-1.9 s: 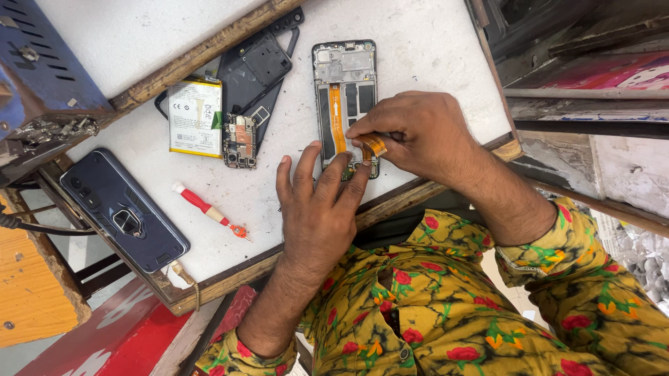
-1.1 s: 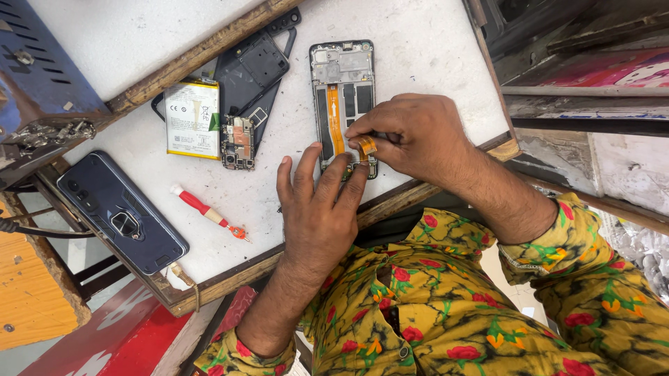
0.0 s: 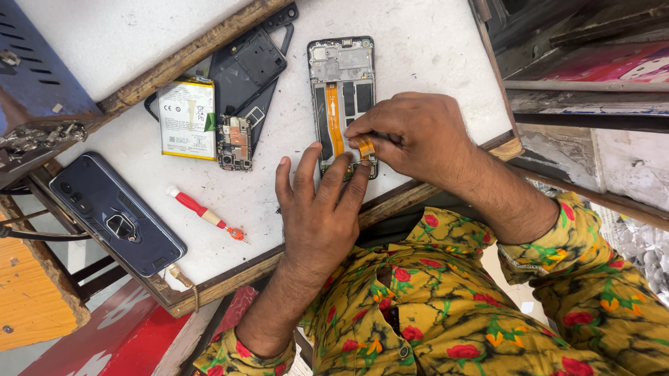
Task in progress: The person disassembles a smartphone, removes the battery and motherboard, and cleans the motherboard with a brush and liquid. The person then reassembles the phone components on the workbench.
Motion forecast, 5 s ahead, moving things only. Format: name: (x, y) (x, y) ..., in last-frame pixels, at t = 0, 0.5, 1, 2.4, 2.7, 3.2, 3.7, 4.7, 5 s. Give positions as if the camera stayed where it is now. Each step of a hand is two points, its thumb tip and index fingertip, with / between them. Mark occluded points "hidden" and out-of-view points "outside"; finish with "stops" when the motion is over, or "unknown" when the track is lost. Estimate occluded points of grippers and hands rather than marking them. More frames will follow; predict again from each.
bent orange flex cable: (365, 147) (352, 127) (338, 127) stops
small black speaker cover: hidden hidden hidden (260, 189) (274, 187) (353, 172) (349, 174) (343, 173) (343, 174)
left hand: (352, 187)/(362, 164) (356, 185)/(364, 169) (319, 202)/(331, 171) (235, 218)/(242, 206) (261, 219)/(258, 207) (326, 204)/(331, 182) (324, 199)/(328, 176) (320, 214)/(323, 180) (323, 215)/(324, 181)
right hand: (366, 141)/(353, 129) (362, 131)/(352, 79) (372, 120)/(362, 107) (297, 225)/(268, 199) (305, 209)/(281, 179) (399, 166)/(387, 155) (375, 181)/(368, 167) (358, 207)/(346, 178) (354, 240)/(347, 187)

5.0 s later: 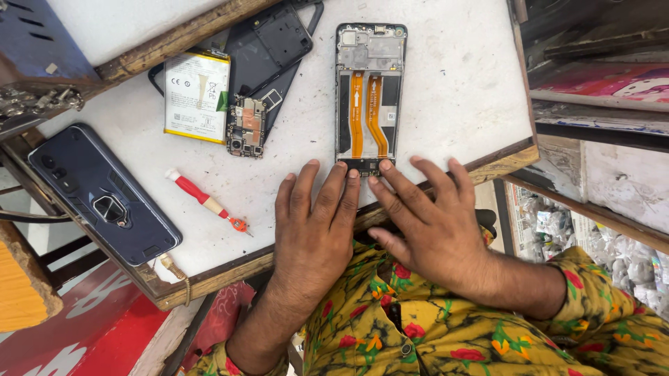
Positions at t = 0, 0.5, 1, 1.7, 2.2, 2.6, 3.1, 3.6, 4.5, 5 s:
red screwdriver: (208, 202) (208, 202) (208, 202) (207, 202) (332, 185) (339, 177) (359, 189) (370, 191) (362, 173) (358, 174)
left hand: (347, 208)/(353, 173) (329, 210)/(339, 177) (327, 205)/(343, 174) (230, 195)/(170, 172) (341, 187)/(307, 179) (353, 176)/(327, 172) (375, 191)/(381, 191) (384, 203)/(418, 200) (380, 192)/(402, 181) (378, 198)/(396, 179)
right hand: (375, 234)/(374, 180) (372, 234)/(370, 178) (366, 230)/(364, 175) (356, 237)/(353, 178) (359, 236)/(361, 181) (362, 236)/(363, 181) (368, 231)/(370, 186) (374, 230)/(375, 187) (367, 231)/(374, 190) (367, 234)/(371, 190)

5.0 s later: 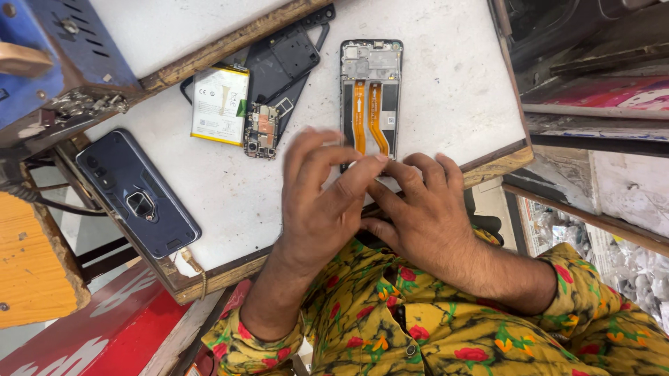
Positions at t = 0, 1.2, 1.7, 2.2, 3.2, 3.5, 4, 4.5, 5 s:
red screwdriver: (359, 164) (363, 169) (371, 175) (376, 178) (377, 177) (376, 178) (369, 182) (282, 193) (187, 205)
left hand: (376, 183)/(390, 161) (379, 179)/(396, 167) (376, 182)/(395, 171) (372, 182)/(375, 140) (375, 186)/(378, 150) (376, 187)/(379, 151) (375, 187)/(378, 145) (211, 199)/(202, 158) (317, 204)/(314, 181)
right hand: (369, 226)/(373, 182) (369, 223)/(373, 185) (375, 221)/(371, 174) (391, 143)/(375, 110) (381, 126)/(379, 96) (378, 125)/(377, 88) (377, 123)/(374, 82) (381, 120)/(377, 82) (398, 118)/(384, 95)

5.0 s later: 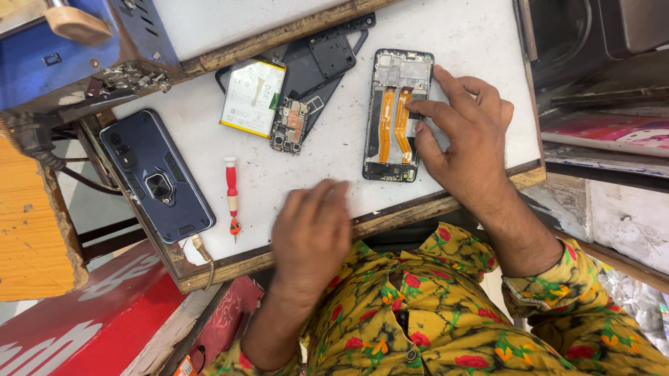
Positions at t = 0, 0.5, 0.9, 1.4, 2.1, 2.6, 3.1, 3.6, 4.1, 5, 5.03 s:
opened smartphone frame: (398, 115) (397, 120) (397, 119) (395, 118) (397, 121) (409, 113) (420, 101) stops
phone motherboard: (289, 126) (289, 126) (292, 124) (286, 158) (286, 165) (293, 167) (342, 167) (335, 152) (335, 148) stops
left hand: (339, 205)/(341, 181) (292, 162)/(272, 143) (299, 154)/(272, 131) (287, 186)/(264, 168) (285, 193)/(263, 169) (289, 194)/(266, 173) (328, 193)/(308, 176) (305, 161)/(295, 153) (307, 154)/(299, 145) (308, 149)/(298, 141) (308, 148)/(299, 141)
right hand: (425, 129)/(414, 106) (425, 126)/(420, 103) (429, 124)/(423, 100) (397, 166)/(410, 116) (440, 178)/(437, 122) (441, 158)/(441, 94) (360, 169)/(343, 126) (352, 161)/(337, 128) (352, 156)/(336, 124) stops

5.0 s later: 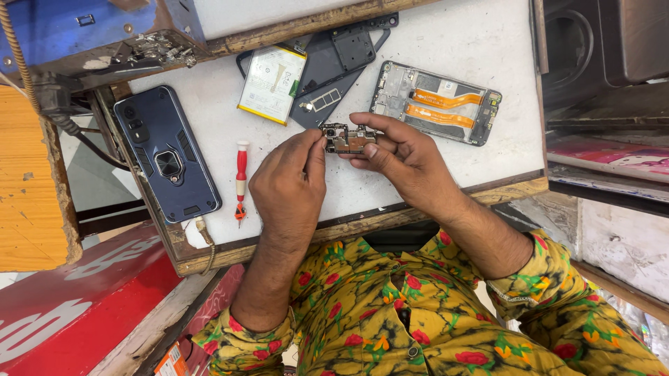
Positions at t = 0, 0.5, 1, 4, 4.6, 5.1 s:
phone motherboard: (348, 140) (346, 142) (348, 143) (385, 135) (387, 134) (389, 130)
left hand: (322, 140)/(313, 132) (322, 142)/(312, 133) (319, 148)/(305, 121) unknown
right hand: (367, 149)/(354, 116) (364, 153)/(349, 122) (370, 148)/(353, 118) (417, 75)/(361, 102) (418, 75)/(361, 101) (422, 69)/(367, 99)

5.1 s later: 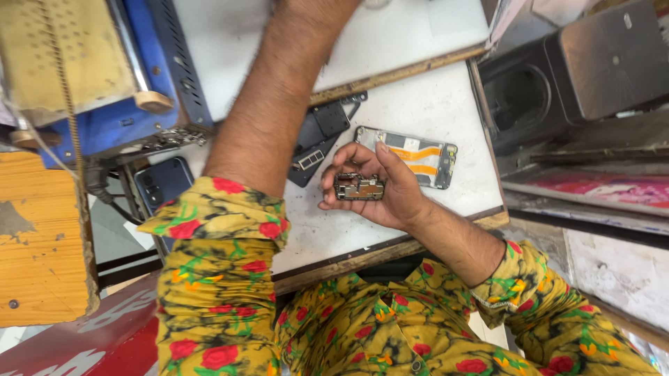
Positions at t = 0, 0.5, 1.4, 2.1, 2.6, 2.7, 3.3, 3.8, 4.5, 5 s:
phone motherboard: (360, 187) (361, 178) (369, 172) (351, 156) (362, 158) stops
white cleaning brush: hidden outside (281, 188) (316, 190) (340, 174) (366, 181) (366, 182) (365, 190) (354, 182) (363, 185)
right hand: (380, 140)/(340, 164) (388, 129)/(347, 152) (385, 123)/(351, 144) (380, 107)/(350, 130) (390, 102)/(357, 134) (392, 103)/(358, 134) (398, 101)/(358, 126) stops

